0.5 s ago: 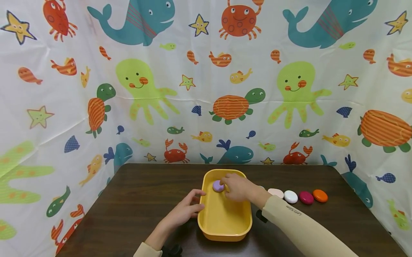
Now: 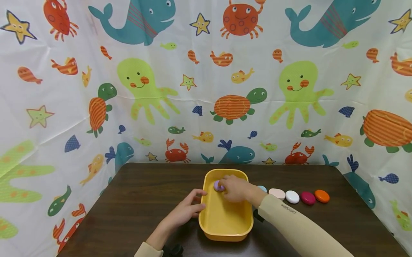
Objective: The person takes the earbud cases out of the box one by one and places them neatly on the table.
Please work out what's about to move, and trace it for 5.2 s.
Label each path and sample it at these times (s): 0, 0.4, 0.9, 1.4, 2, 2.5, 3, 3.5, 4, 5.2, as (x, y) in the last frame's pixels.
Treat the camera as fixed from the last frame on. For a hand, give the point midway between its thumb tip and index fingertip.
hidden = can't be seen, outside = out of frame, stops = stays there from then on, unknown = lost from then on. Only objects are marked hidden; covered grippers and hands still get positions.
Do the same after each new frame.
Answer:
purple earbud case: (219, 186) (219, 187) (220, 192) (225, 200) (228, 198) (231, 194) (234, 193) (240, 189) (247, 190) (262, 195)
right hand: (208, 190) (206, 190) (205, 194) (211, 202) (212, 200) (214, 196) (216, 194) (222, 191) (229, 191) (244, 196)

